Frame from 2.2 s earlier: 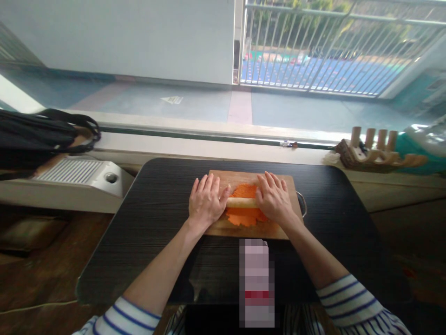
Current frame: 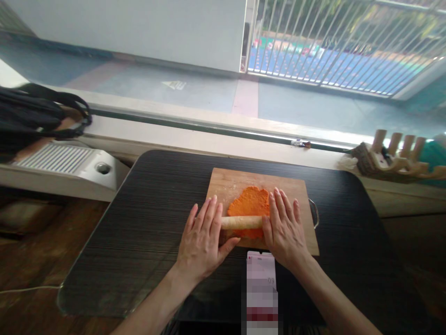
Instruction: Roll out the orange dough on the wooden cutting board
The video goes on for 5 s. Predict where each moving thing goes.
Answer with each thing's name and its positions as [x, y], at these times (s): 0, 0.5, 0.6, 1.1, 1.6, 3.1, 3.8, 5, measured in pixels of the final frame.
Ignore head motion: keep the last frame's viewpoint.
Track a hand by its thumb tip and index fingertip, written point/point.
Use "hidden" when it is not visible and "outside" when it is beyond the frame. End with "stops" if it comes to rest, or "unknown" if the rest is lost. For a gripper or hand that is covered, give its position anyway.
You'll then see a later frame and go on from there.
wooden rolling pin: [242, 222] [244, 226] [244, 226] [256, 237] [251, 230] [253, 215] [254, 210] [251, 215]
left hand: [237, 239]/[224, 205] [232, 241]/[225, 211] [230, 235]/[227, 211] [239, 247]/[237, 229] [241, 242]/[234, 211] [239, 204]/[234, 187] [241, 195]/[233, 181] [235, 223]/[234, 211]
right hand: [266, 218]/[270, 192] [263, 230]/[270, 203] [262, 229]/[266, 204] [280, 242]/[274, 229] [272, 232]/[270, 211] [273, 203]/[267, 191] [273, 195]/[268, 184] [276, 204]/[273, 192]

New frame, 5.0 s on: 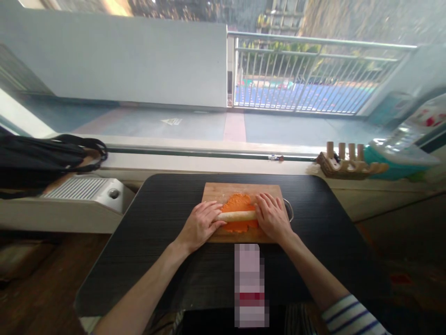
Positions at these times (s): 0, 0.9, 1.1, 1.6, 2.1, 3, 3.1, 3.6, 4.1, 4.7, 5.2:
wooden rolling pin: [238, 216] [241, 213] [241, 210] [241, 205] [240, 205] [239, 216] [240, 213] [240, 213] [238, 226] [241, 215] [242, 210]
left hand: [224, 222]/[224, 214] [229, 204]/[223, 193] [229, 199]/[223, 189] [229, 188]/[223, 182] [227, 203]/[224, 197] [228, 217]/[221, 201] [229, 210]/[222, 197] [228, 205]/[221, 194] [229, 235]/[220, 212] [233, 213]/[222, 196] [234, 200]/[224, 188]
right hand: [257, 205]/[255, 197] [255, 197]/[254, 190] [255, 195]/[254, 187] [256, 186]/[254, 178] [259, 188]/[255, 187] [255, 206]/[253, 202] [255, 201]/[253, 198] [255, 201]/[255, 193] [256, 226]/[258, 209] [255, 207]/[258, 195] [256, 198]/[256, 189]

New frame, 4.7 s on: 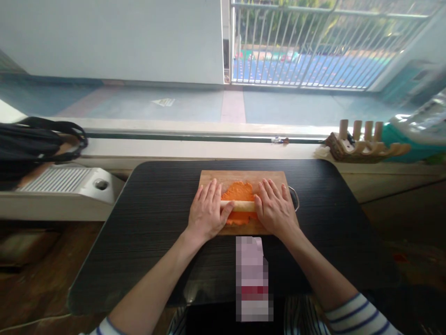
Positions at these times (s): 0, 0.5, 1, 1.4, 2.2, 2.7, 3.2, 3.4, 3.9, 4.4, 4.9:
wooden rolling pin: [241, 206] [242, 200] [242, 195] [242, 190] [242, 186] [242, 203] [240, 216] stops
left hand: [232, 204]/[220, 185] [233, 190]/[222, 177] [232, 178]/[223, 169] [233, 167]/[225, 161] [232, 163]/[228, 166] [230, 198]/[223, 183] [228, 224]/[223, 204] [222, 224]/[224, 212] [227, 224]/[221, 212] [233, 208]/[230, 196] [231, 225]/[227, 213]
right hand: [257, 197]/[259, 184] [258, 187]/[257, 177] [260, 178]/[259, 169] [260, 171]/[259, 164] [261, 167]/[259, 163] [256, 193]/[257, 181] [256, 219]/[256, 202] [256, 220]/[254, 211] [255, 215]/[252, 211] [253, 224]/[257, 221] [256, 220]/[256, 213]

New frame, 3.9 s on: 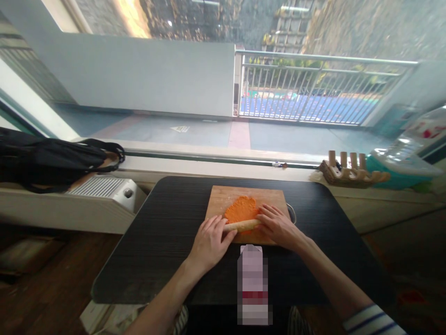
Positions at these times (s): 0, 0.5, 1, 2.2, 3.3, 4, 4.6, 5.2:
wooden rolling pin: [242, 225] [247, 228] [245, 226] [247, 221] [245, 212] [247, 216] [245, 226] [250, 228]
left hand: [233, 231]/[227, 221] [239, 218]/[236, 208] [236, 232]/[233, 222] [240, 217]/[234, 204] [236, 194]/[230, 188] [236, 203]/[231, 195] [235, 230]/[229, 213] [240, 234]/[233, 216]
right hand: [257, 225]/[255, 222] [255, 233]/[259, 232] [258, 229]/[258, 224] [258, 213]/[255, 202] [259, 196]/[257, 186] [260, 204]/[258, 194] [259, 230]/[259, 215] [265, 233]/[262, 222]

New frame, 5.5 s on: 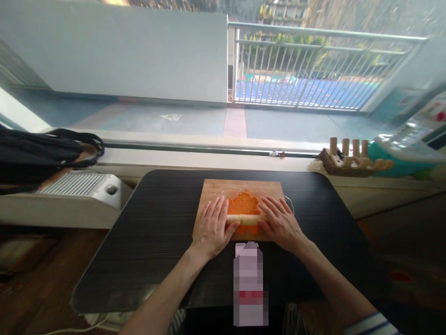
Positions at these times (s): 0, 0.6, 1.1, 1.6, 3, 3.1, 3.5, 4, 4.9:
wooden rolling pin: [243, 220] [247, 210] [244, 224] [242, 223] [241, 212] [240, 208] [241, 209] [242, 207] [242, 212]
left hand: [237, 224]/[228, 201] [238, 203]/[229, 189] [234, 229]/[230, 209] [230, 235]/[226, 223] [228, 201]/[223, 190] [228, 193]/[222, 184] [228, 194]/[223, 187] [228, 189]/[223, 182] [228, 198]/[224, 190]
right hand: [260, 221]/[258, 206] [261, 199]/[258, 189] [262, 226]/[259, 208] [260, 223]/[254, 215] [256, 203]/[255, 189] [255, 194]/[254, 183] [256, 195]/[254, 185] [256, 192]/[255, 181] [257, 204]/[256, 193]

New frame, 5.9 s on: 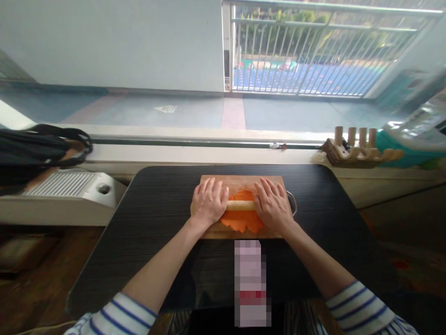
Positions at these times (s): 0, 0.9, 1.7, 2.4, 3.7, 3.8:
wooden rolling pin: [241, 206] [239, 193] [242, 212] [240, 197] [241, 206] [241, 208]
left hand: [226, 190]/[221, 183] [225, 168]/[221, 170] [228, 202]/[224, 191] [228, 177]/[223, 171] [229, 192]/[223, 184] [230, 199]/[223, 188]
right hand: [257, 195]/[255, 184] [255, 175]/[251, 165] [257, 213]/[256, 197] [256, 184]/[254, 174] [255, 201]/[254, 187] [255, 207]/[255, 192]

